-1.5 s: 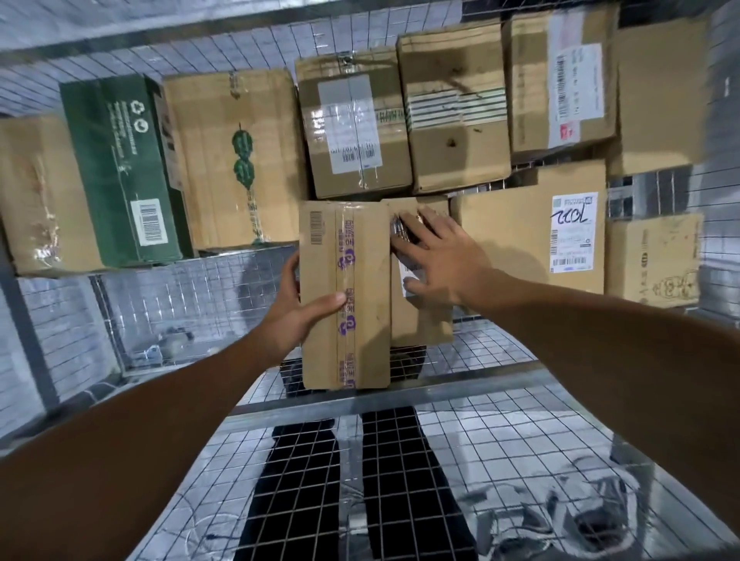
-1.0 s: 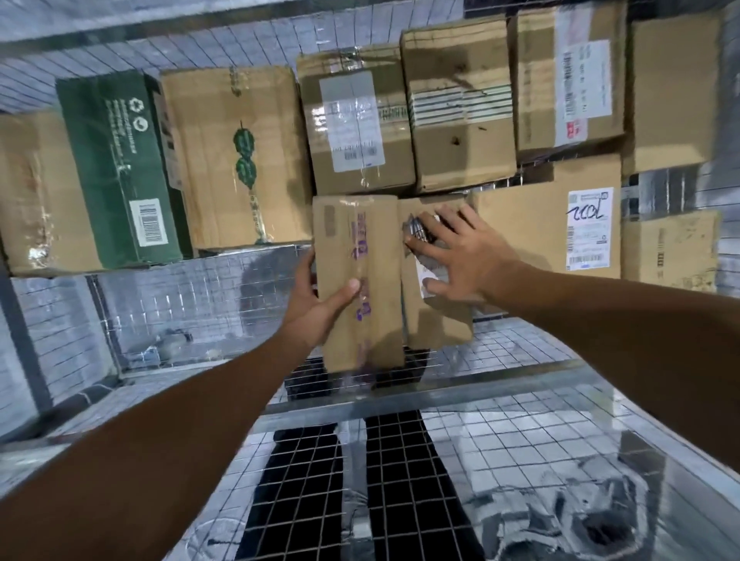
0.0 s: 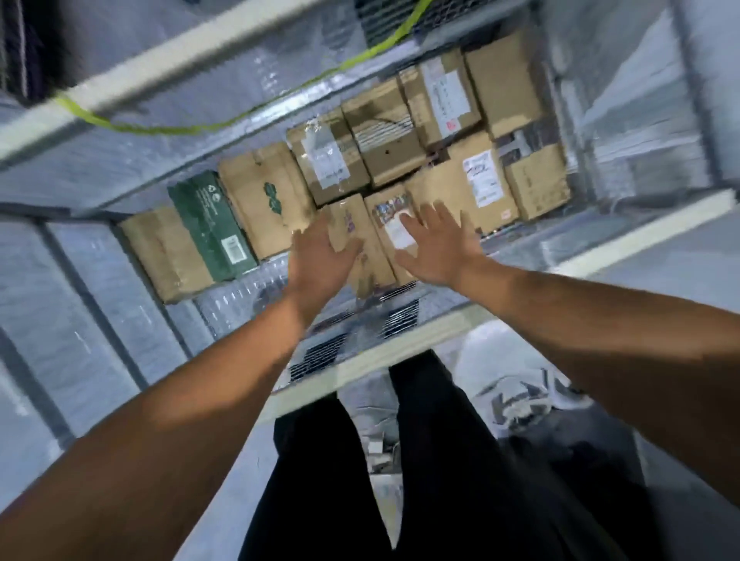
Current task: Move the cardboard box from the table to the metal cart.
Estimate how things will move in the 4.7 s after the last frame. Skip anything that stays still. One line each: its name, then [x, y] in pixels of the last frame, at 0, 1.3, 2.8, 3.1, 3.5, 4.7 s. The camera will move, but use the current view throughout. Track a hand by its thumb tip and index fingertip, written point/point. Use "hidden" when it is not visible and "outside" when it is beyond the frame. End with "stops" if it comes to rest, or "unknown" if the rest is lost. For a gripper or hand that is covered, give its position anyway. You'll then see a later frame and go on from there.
wide plain cardboard box: hidden outside outside outside [582, 533] [311, 281]
left hand: [359, 234]/[325, 206] outside outside outside [476, 509]/[430, 328] [302, 267]/[291, 268]
right hand: [394, 246]/[403, 207] outside outside outside outside/[686, 418] [312, 266]/[337, 256]

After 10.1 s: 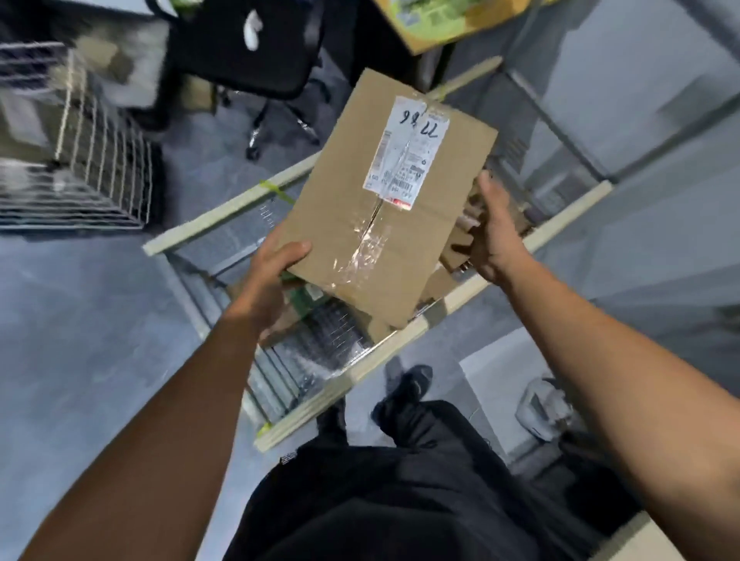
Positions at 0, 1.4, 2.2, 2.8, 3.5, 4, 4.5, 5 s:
large cardboard box with label marked 77 86: [387, 197] [321, 337] stops
left hand: [309, 248]/[309, 231] [295, 332]/[258, 337] [317, 335]/[283, 318] [432, 302]/[402, 267] outside outside outside outside
right hand: [466, 173]/[467, 181] [342, 326]/[345, 316] [339, 328]/[333, 293] [468, 293]/[496, 269] outside outside outside outside

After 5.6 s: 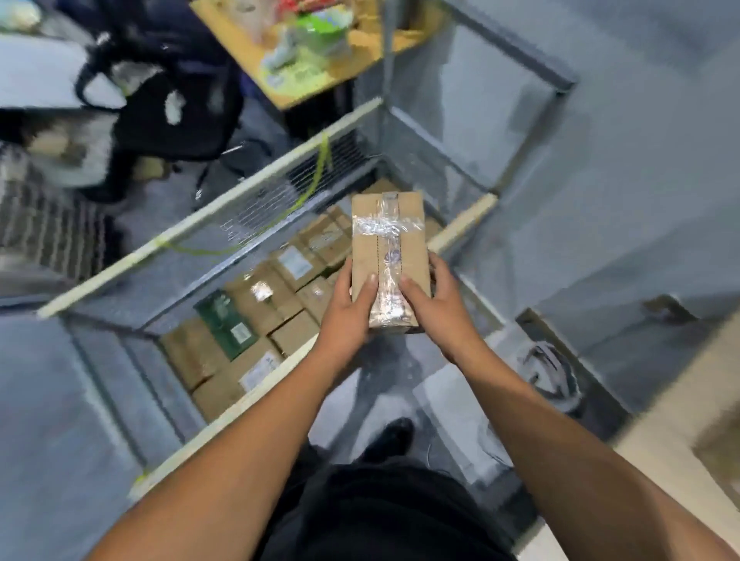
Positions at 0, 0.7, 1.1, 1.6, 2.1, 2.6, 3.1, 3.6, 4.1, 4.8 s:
small cardboard box with crossed clear tape: [390, 259] [166, 338] [182, 336] [175, 344] [169, 343] stops
plain cardboard box with small side sticker: outside outside outside outside outside outside outside outside outside [724, 390]
left hand: [376, 272]/[362, 253] [126, 357]/[117, 353] [180, 356]/[154, 355] [202, 370]/[166, 370] [187, 361]/[155, 366] [202, 367]/[182, 348] [450, 400]/[436, 342] outside outside [718, 398]/[714, 355]
right hand: [399, 275]/[417, 249] [166, 336]/[187, 313] [183, 337]/[195, 321] [175, 340]/[182, 316] [203, 326]/[212, 311] [233, 334]/[256, 306] [493, 410]/[531, 391] outside outside [737, 421]/outside

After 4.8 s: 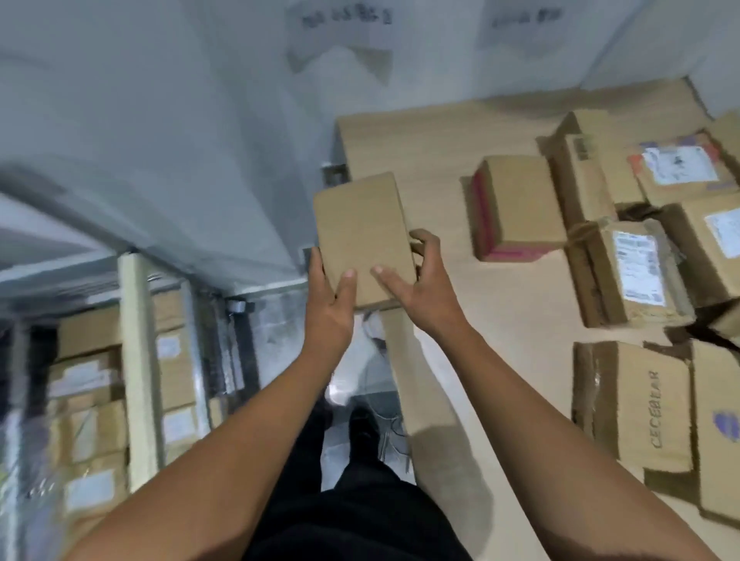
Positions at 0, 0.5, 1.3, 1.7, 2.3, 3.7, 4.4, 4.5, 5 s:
plain cardboard box with small side sticker: [364, 241] [10, 545] outside outside outside stops
cardboard box with pink sides: [519, 206] [519, 206] [519, 206] [519, 206] [519, 206] [519, 206] [518, 203] [514, 204] [471, 212]
left hand: [352, 269]/[324, 239] outside outside outside outside [450, 326]/[417, 283] [516, 210]/[494, 171] [508, 209]/[490, 167] [474, 214]/[460, 189]
right hand: [374, 270]/[405, 238] outside/[23, 476] outside outside outside [524, 316]/[566, 282] [538, 234]/[567, 231] [535, 234]/[557, 237] [498, 224]/[517, 220]

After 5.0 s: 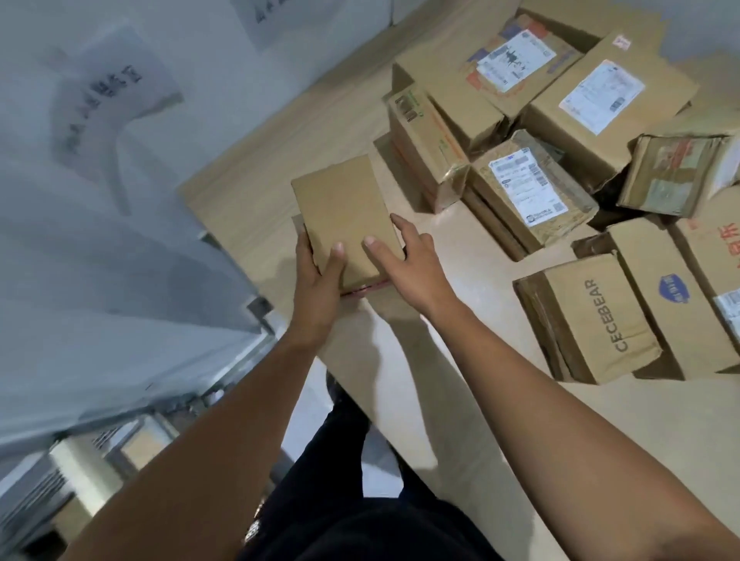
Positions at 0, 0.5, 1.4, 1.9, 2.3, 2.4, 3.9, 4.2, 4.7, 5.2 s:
cardboard box with pink sides: [347, 224] outside outside outside outside outside hidden hidden hidden hidden
cardboard box printed CECEBEAR: [587, 318] [587, 318] [587, 318] [587, 318] [587, 318] [587, 318] [587, 318] [587, 318] [579, 312] [564, 310]
left hand: [339, 242]/[316, 219] outside/[128, 537] outside outside outside outside outside [308, 486]/[236, 437] [592, 350]/[548, 303] [592, 361]/[578, 318]
right hand: [368, 238]/[390, 214] [198, 519]/[210, 445] outside outside outside outside outside [358, 450]/[355, 376] [681, 339]/[668, 306] [662, 334]/[661, 310]

